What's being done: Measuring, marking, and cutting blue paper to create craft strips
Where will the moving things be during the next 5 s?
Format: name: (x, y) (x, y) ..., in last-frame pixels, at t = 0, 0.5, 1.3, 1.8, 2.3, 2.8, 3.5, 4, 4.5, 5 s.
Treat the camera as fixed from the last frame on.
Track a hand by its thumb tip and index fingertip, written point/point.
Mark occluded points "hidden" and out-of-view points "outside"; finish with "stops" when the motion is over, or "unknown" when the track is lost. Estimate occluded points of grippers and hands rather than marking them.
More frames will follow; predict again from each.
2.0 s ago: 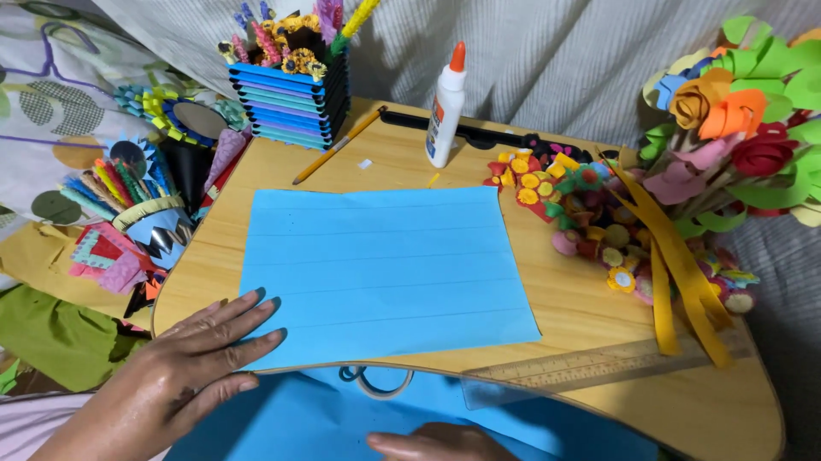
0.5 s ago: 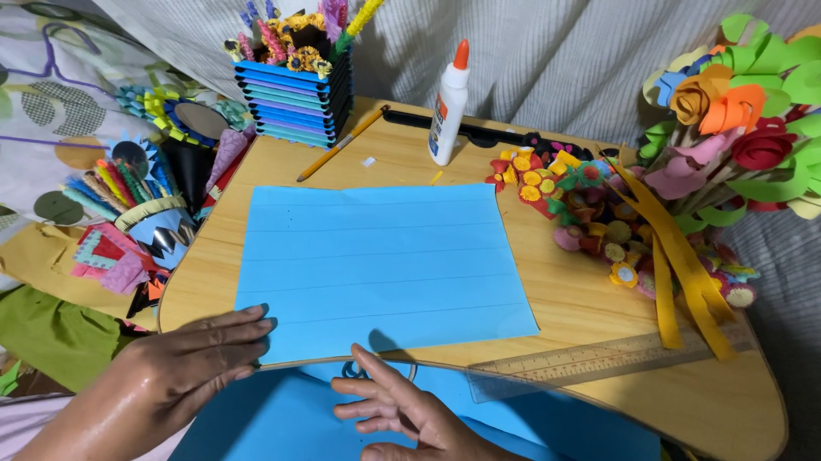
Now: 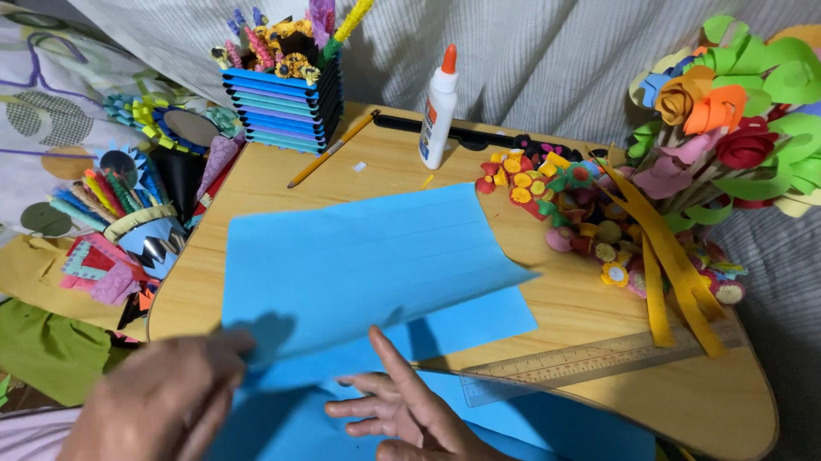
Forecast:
blue lined paper sheet: (369, 275) (383, 310) (387, 274) (391, 265) (394, 263) (395, 261) (397, 260) (400, 260) (399, 251) (392, 251)
white glue bottle with orange cap: (437, 115) (437, 115) (437, 115) (437, 115) (443, 113) (464, 116) (518, 115) (521, 113) (539, 122) (666, 271)
left hand: (239, 388)/(234, 387) (329, 413)/(334, 397) (417, 244)/(416, 215) (414, 249)/(414, 217) (416, 249)/(417, 215) (416, 249)/(417, 216) (422, 235)/(426, 210) (426, 215)/(429, 195) (425, 217)/(433, 194) (426, 214)/(437, 190)
right hand: (388, 443)/(376, 335) (438, 411)/(429, 348) (490, 173)/(483, 153) (506, 215)/(506, 210) (439, 120)/(461, 70) (455, 123)/(457, 92) (494, 113)/(531, 72) (505, 99)/(552, 67) (538, 132)/(537, 96) (660, 295)/(646, 252)

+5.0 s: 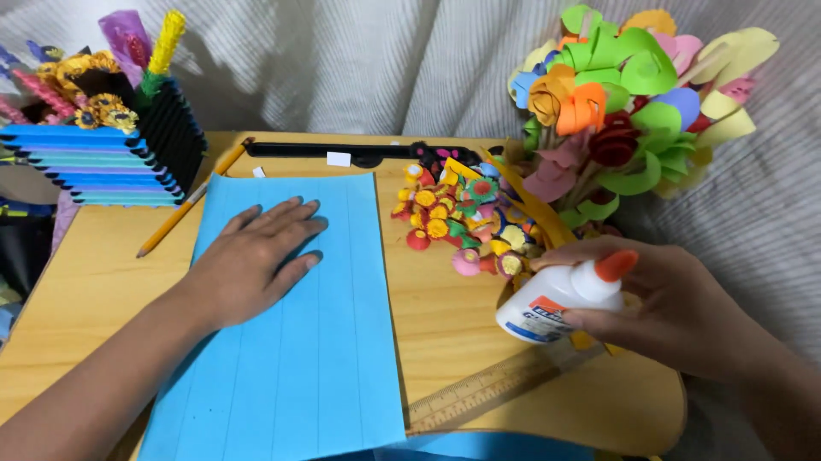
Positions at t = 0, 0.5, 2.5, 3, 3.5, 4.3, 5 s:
blue lined paper sheet: (289, 305) (289, 311) (296, 274) stops
white glue bottle with orange cap: (562, 301) (550, 291) stops
right hand: (562, 322)/(543, 276) (563, 310)/(552, 239) (349, 449)/(299, 358) (344, 417)/(303, 354) (352, 394)/(313, 356) (362, 449)/(284, 410) outside/(320, 401)

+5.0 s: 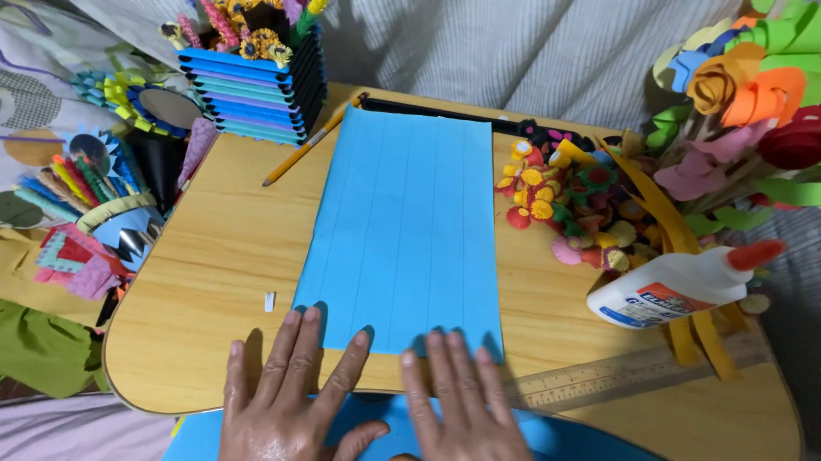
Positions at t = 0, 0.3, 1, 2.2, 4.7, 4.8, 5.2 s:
blue lined paper sheet: (405, 228) (406, 230) (394, 273) (395, 239) (464, 121) (476, 93) outside
blue-handled scissors: hidden hidden hidden hidden hidden (447, 361) (441, 265)
left hand: (394, 422)/(369, 329) (395, 424)/(366, 334) (340, 402)/(356, 376) unknown
right hand: (389, 433)/(409, 350) (430, 448)/(471, 350) (505, 458)/(525, 364) (466, 324)/(443, 258) (486, 256)/(483, 134) (494, 239)/(499, 99) (504, 166)/(513, 7)

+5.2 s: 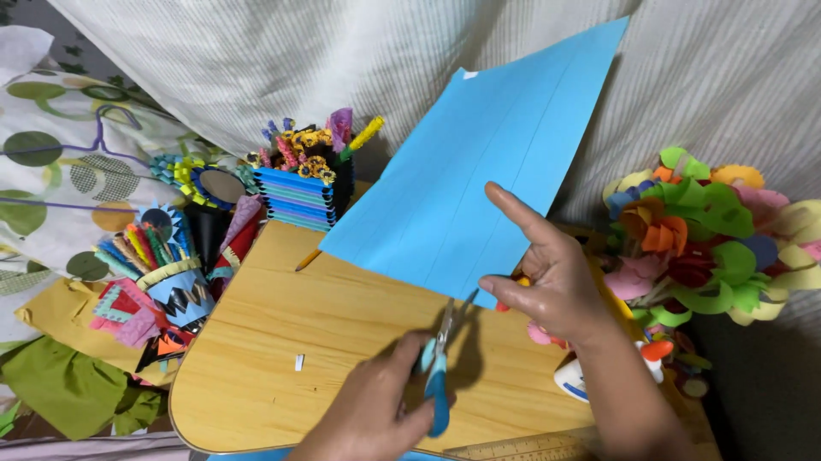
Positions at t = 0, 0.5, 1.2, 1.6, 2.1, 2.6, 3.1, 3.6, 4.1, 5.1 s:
blue lined paper sheet: (477, 173) (481, 181) (472, 175) (462, 178) (421, 150) (417, 145) (419, 146) (420, 144) (409, 147) (409, 145)
blue-handled scissors: (440, 348) (451, 310) (443, 302) (443, 307) (432, 306) (432, 297) (430, 299) stops
left hand: (442, 398)/(441, 341) (467, 357)/(455, 298) (449, 344)/(452, 296) (450, 340)/(448, 292) (444, 338)/(437, 288) (442, 332)/(436, 291) (441, 335)/(431, 307) (440, 337)/(428, 316) (443, 340)/(424, 327) (437, 337)/(417, 330)
right hand: (485, 284)/(491, 187) (483, 266)/(491, 182) (475, 266)/(482, 188) (476, 269)/(485, 191) (449, 264)/(455, 203) (449, 264)/(445, 193) (447, 266)/(449, 195) (445, 268)/(447, 196) (438, 271)/(439, 200) (436, 272)/(444, 196)

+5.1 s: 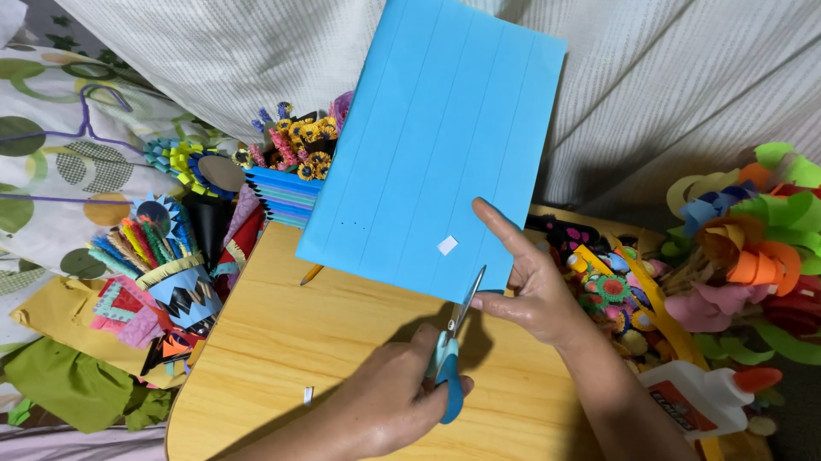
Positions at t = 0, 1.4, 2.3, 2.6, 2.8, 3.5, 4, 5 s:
blue lined paper sheet: (436, 143) (422, 152) (422, 160) stops
blue-handled scissors: (453, 333) (424, 366) (440, 354) stops
left hand: (468, 380)/(443, 366) (432, 415)/(424, 395) (444, 406)/(438, 388) (439, 407)/(443, 380) (444, 405)/(440, 384) (449, 403)/(438, 384) (450, 402)/(436, 391) (437, 398)/(439, 385)
right hand: (466, 298)/(477, 206) (456, 306)/(453, 224) (453, 316)/(453, 232) stops

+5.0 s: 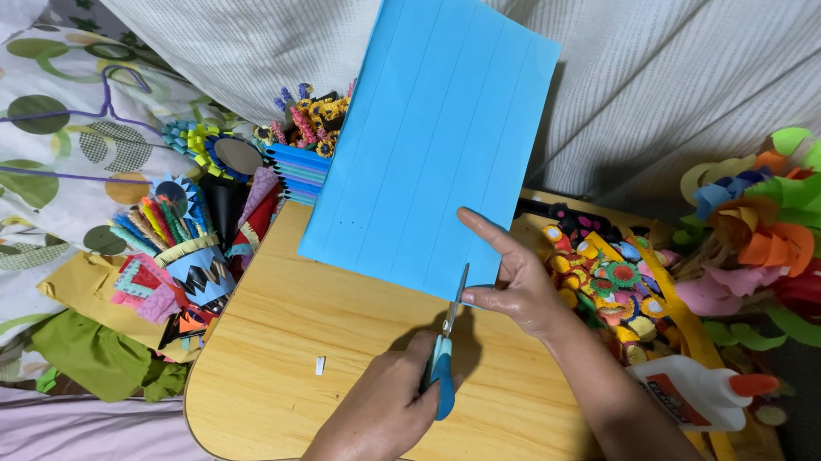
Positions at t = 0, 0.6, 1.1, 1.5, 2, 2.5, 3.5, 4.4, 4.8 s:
blue lined paper sheet: (432, 143) (426, 160) (415, 165) (407, 166) (415, 165) (412, 165) (408, 194) (410, 180) (412, 170)
blue-handled scissors: (446, 333) (436, 355) (440, 364) (445, 367) (447, 367) (446, 368) (436, 371) (450, 379) (448, 370)
left hand: (445, 373)/(446, 363) (432, 399)/(445, 351) (440, 419)/(448, 358) (458, 415)/(447, 343) (440, 421)/(447, 341) (450, 416)/(451, 356) (434, 415)/(442, 364) (448, 411)/(437, 369) (448, 391)/(434, 365)
right hand: (459, 296)/(461, 216) (470, 286)/(472, 211) (471, 307)/(464, 222) (473, 316)/(464, 227) (479, 315)/(471, 227) (476, 314)/(468, 228) (461, 308)/(461, 217) (477, 322)/(464, 232) (478, 310)/(464, 227)

